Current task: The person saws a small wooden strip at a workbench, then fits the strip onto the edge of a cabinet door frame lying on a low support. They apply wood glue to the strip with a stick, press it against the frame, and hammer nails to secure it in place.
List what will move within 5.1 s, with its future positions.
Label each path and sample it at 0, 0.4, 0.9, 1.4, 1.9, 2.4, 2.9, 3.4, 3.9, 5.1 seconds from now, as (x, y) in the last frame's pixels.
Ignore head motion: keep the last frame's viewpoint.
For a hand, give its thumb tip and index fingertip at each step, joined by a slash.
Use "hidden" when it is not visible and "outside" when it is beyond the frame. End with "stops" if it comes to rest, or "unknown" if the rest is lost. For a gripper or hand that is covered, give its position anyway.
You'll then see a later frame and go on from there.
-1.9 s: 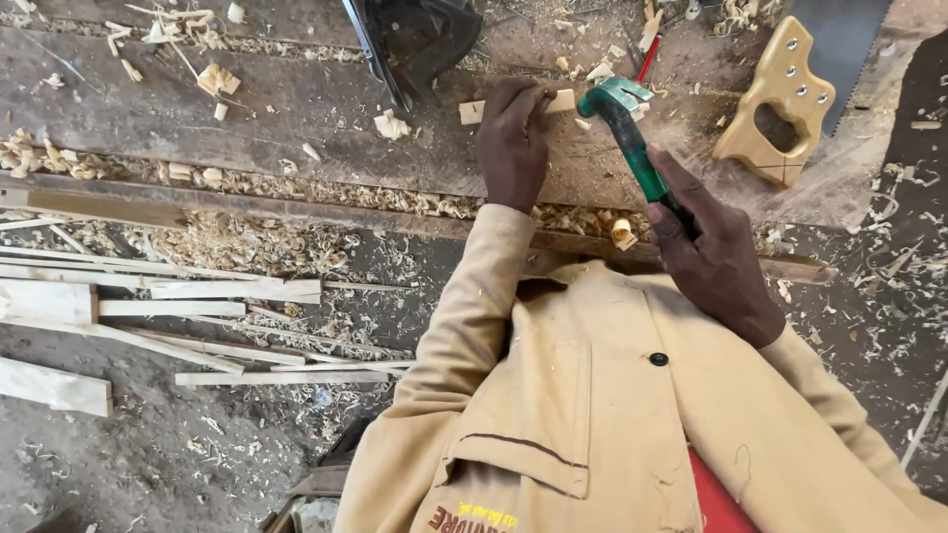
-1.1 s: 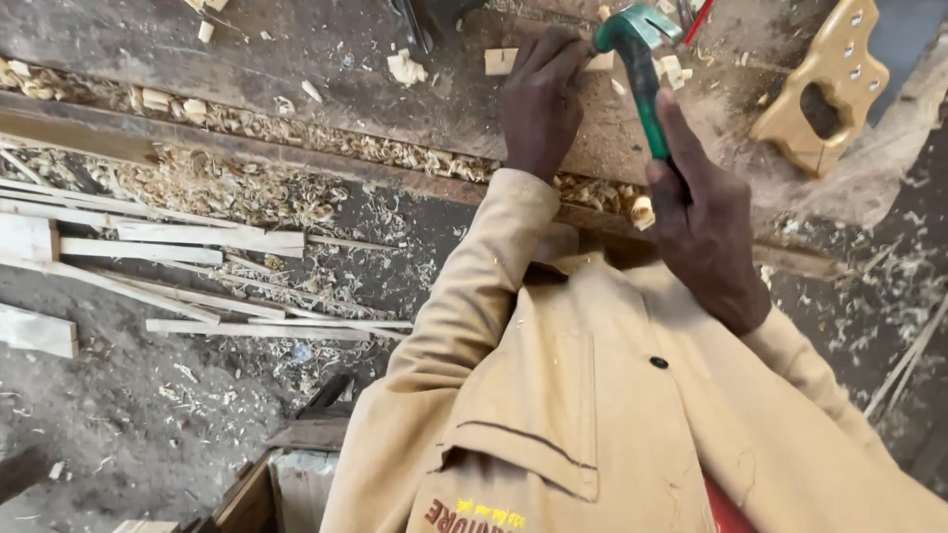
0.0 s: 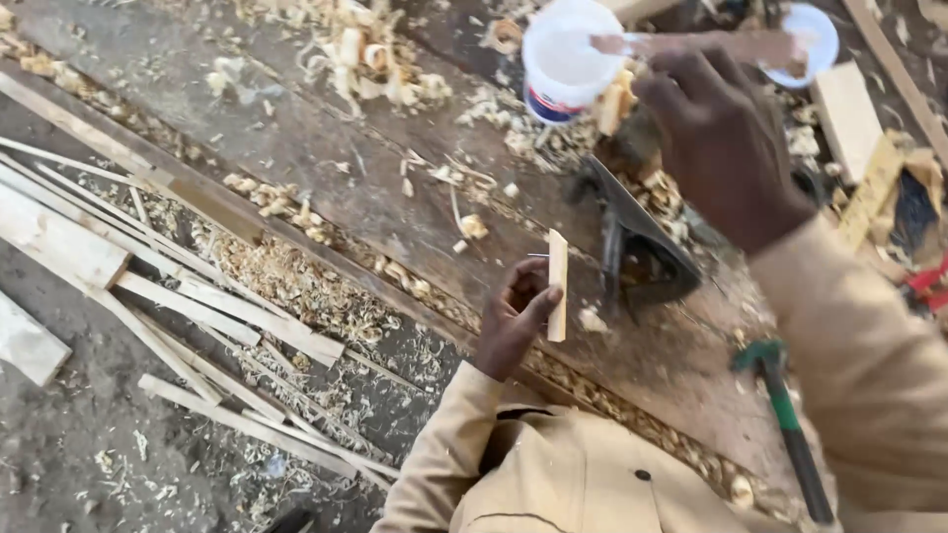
small wooden strip: (557, 286) (479, 207) (492, 182) (472, 172) (469, 164) (474, 148) (478, 152) (473, 155) (481, 161) (507, 188)
flat wooden glue stick: (696, 49) (702, 50) (666, 20) (650, 81) (715, 83) (588, 154) (594, 164) (612, 208) (562, 235) (603, 232)
left hand: (562, 294)/(555, 268) (466, 206)/(477, 191) (471, 182)/(490, 166) (456, 176)/(463, 159) (447, 163)/(455, 127) (454, 149)/(470, 112) (456, 151)/(480, 114) (452, 150)/(482, 116) (463, 158)/(485, 123) (487, 184)/(515, 149)
right hand: (663, 98)/(654, 95) (647, 56)/(656, 40) (614, 58)/(617, 52) (631, 75)/(645, 84) (695, 77)/(715, 81) (575, 155)/(597, 146) (589, 167)/(598, 156) (594, 204)/(585, 186) (567, 246)/(565, 224) (603, 245)/(613, 228)

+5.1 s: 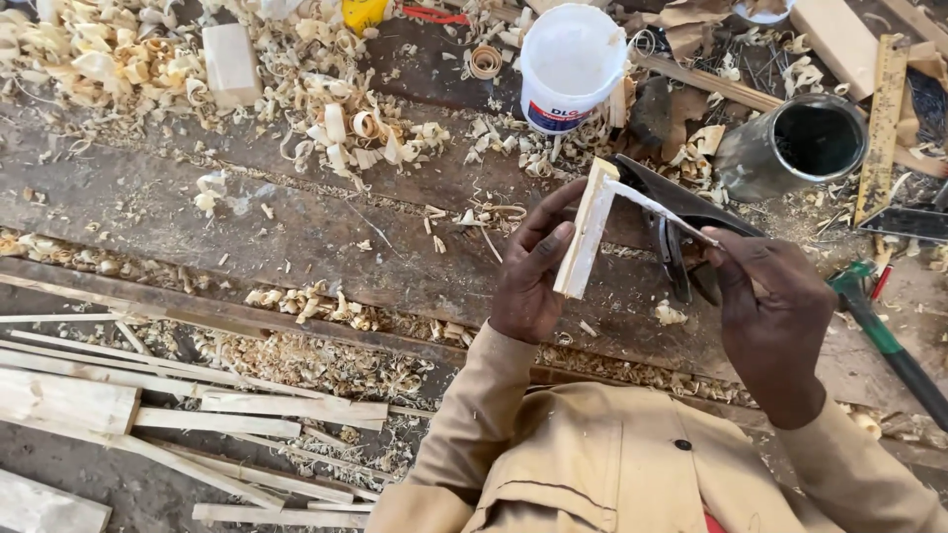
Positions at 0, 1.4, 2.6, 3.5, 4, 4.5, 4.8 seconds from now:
green claw hammer: (880, 333) (880, 333) (880, 333) (880, 333) (897, 343) outside outside
small wooden strip: (587, 228) (603, 246) (620, 247) (572, 291) (746, 348) outside outside
flat wooden glue stick: (704, 240) (718, 255) (747, 274) (722, 141) (708, 68) (708, 68) hidden
left hand: (570, 232)/(576, 184) (585, 250)/(597, 201) (600, 260)/(601, 218) (558, 294)/(548, 262) (746, 356)/(728, 305) outside outside
right hand: (711, 254)/(711, 232) (730, 275)/(731, 249) (730, 273)/(746, 245) (643, 105)/(604, 71) (852, 365)/(872, 339) outside outside

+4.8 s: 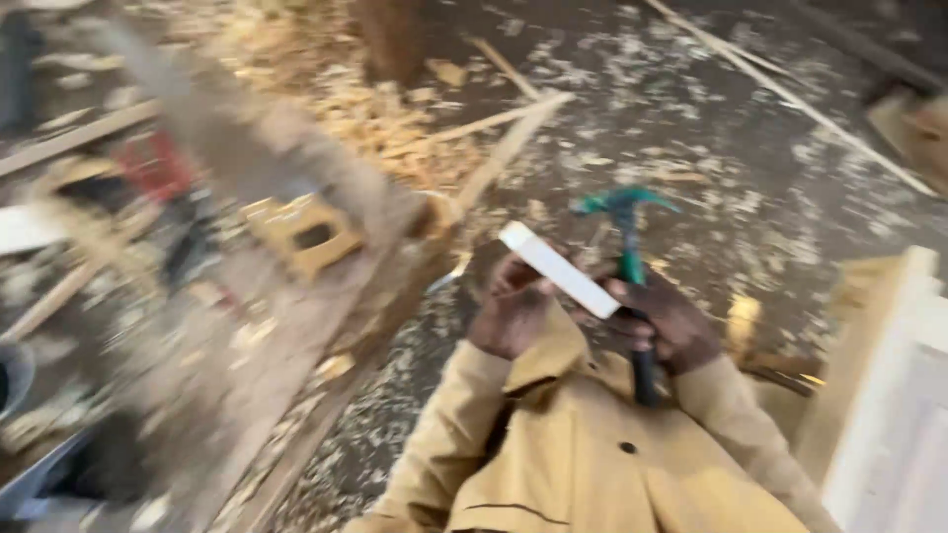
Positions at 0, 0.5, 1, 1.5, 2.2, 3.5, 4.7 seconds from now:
green claw hammer: (633, 274) (790, 9) outside outside (920, 191) (861, 233) (854, 228)
small wooden strip: (560, 271) (713, 33) outside outside (916, 229) (889, 240) (891, 240)
left hand: (557, 294)/(556, 251) (679, 10)/(671, 3) outside outside outside/(914, 231) (898, 223)/(878, 221) (896, 227)/(880, 221)
right hand: (606, 283)/(589, 275) (756, 59)/(740, 45) outside outside (912, 229)/(891, 218) (874, 247)/(857, 245) (870, 245)/(853, 242)

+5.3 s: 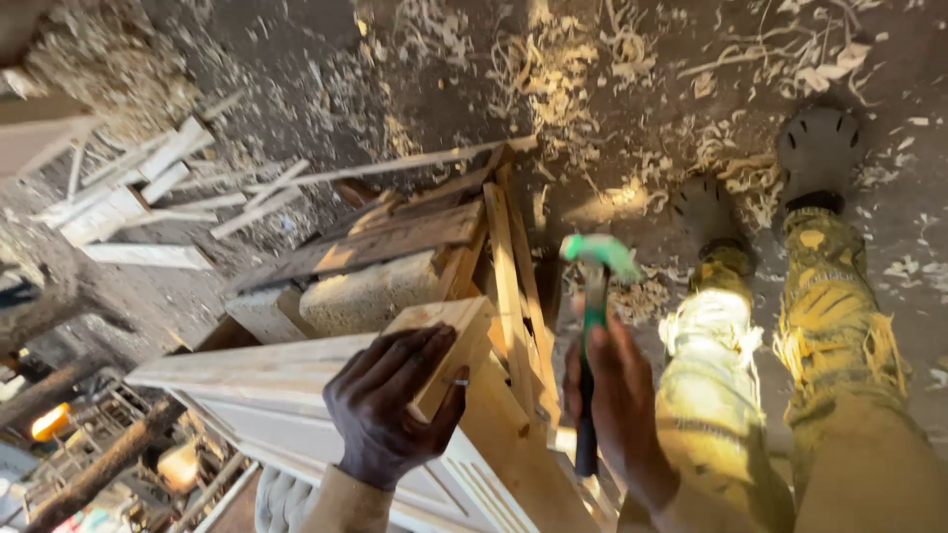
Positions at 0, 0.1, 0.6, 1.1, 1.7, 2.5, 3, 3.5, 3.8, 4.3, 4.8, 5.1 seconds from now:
green claw hammer: (594, 326) (591, 366) (559, 385) (568, 396) (569, 386) (581, 384) (597, 384) (562, 382) (579, 386) (569, 389) (562, 378) (575, 374)
right hand: (593, 330)/(573, 300) (594, 362)/(558, 353) (581, 397)/(546, 405) (577, 401)/(541, 409) (589, 392)/(556, 407) (596, 366)/(565, 403) (596, 374)/(561, 404) (582, 377)/(560, 414) (584, 378)/(555, 413) (595, 375)/(561, 409) (581, 383)/(552, 411) (575, 374)/(554, 384)

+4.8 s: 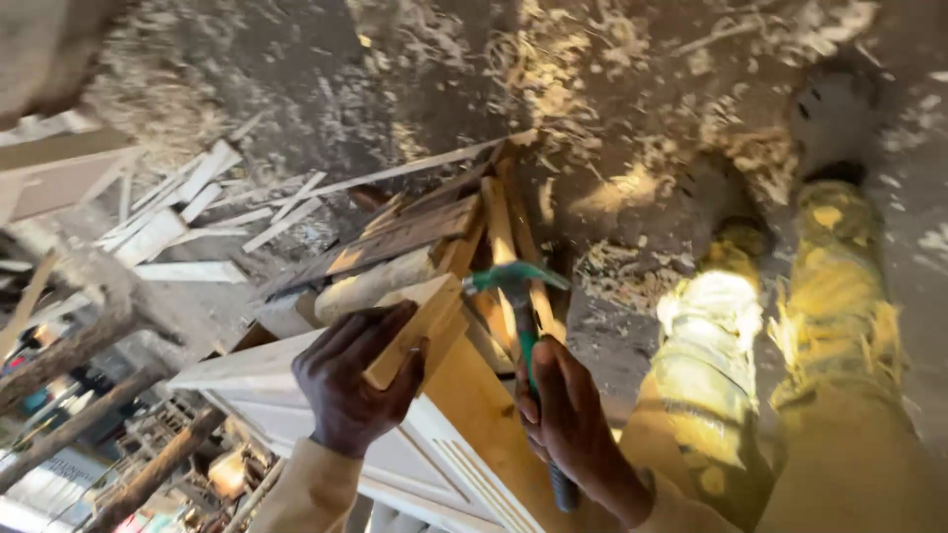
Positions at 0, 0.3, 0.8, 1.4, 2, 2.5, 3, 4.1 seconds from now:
green claw hammer: (530, 352) (541, 346) (517, 352) (524, 343) (519, 351) (568, 415) (517, 425) (524, 424)
small wooden strip: (413, 332) (417, 344) (406, 334) (408, 335) (394, 336) (394, 341) (394, 353) (388, 367)
left hand: (416, 340)/(417, 318) (418, 339)/(413, 314) (413, 338)/(411, 315) (409, 342)/(410, 322) (387, 377)/(376, 354) (374, 405)/(367, 358) (369, 417)/(360, 374) (319, 417)/(345, 395)
right hand: (548, 355)/(525, 388) (537, 345)/(523, 360) (537, 392)/(539, 316) (544, 384)/(543, 313) (519, 383)/(535, 320) (576, 447)/(577, 418) (527, 480)/(549, 377) (530, 483)/(548, 380)

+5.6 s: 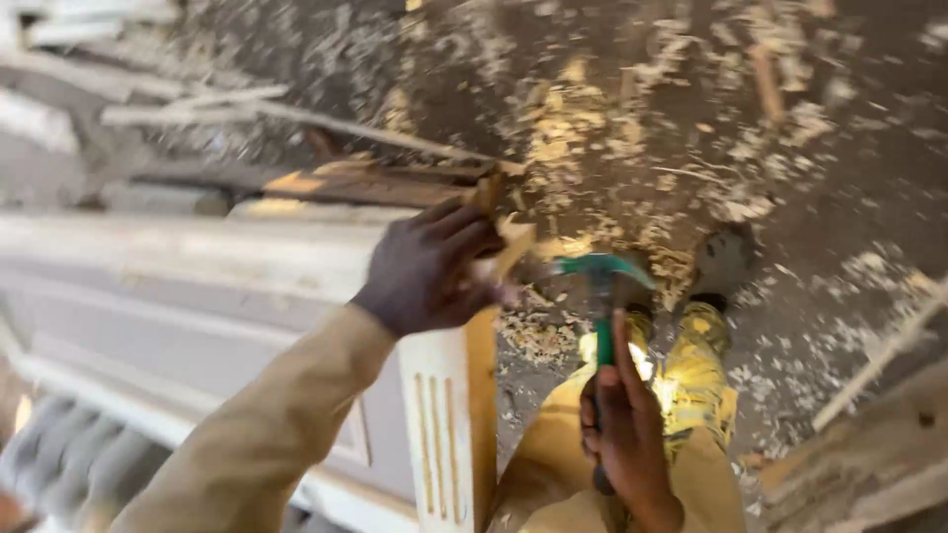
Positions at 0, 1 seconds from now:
green claw hammer: (604, 341) (583, 337)
small wooden strip: (507, 255) (479, 268)
left hand: (508, 277)/(487, 254) (467, 180)/(465, 201)
right hand: (605, 373)/(619, 314) (603, 426)/(602, 412)

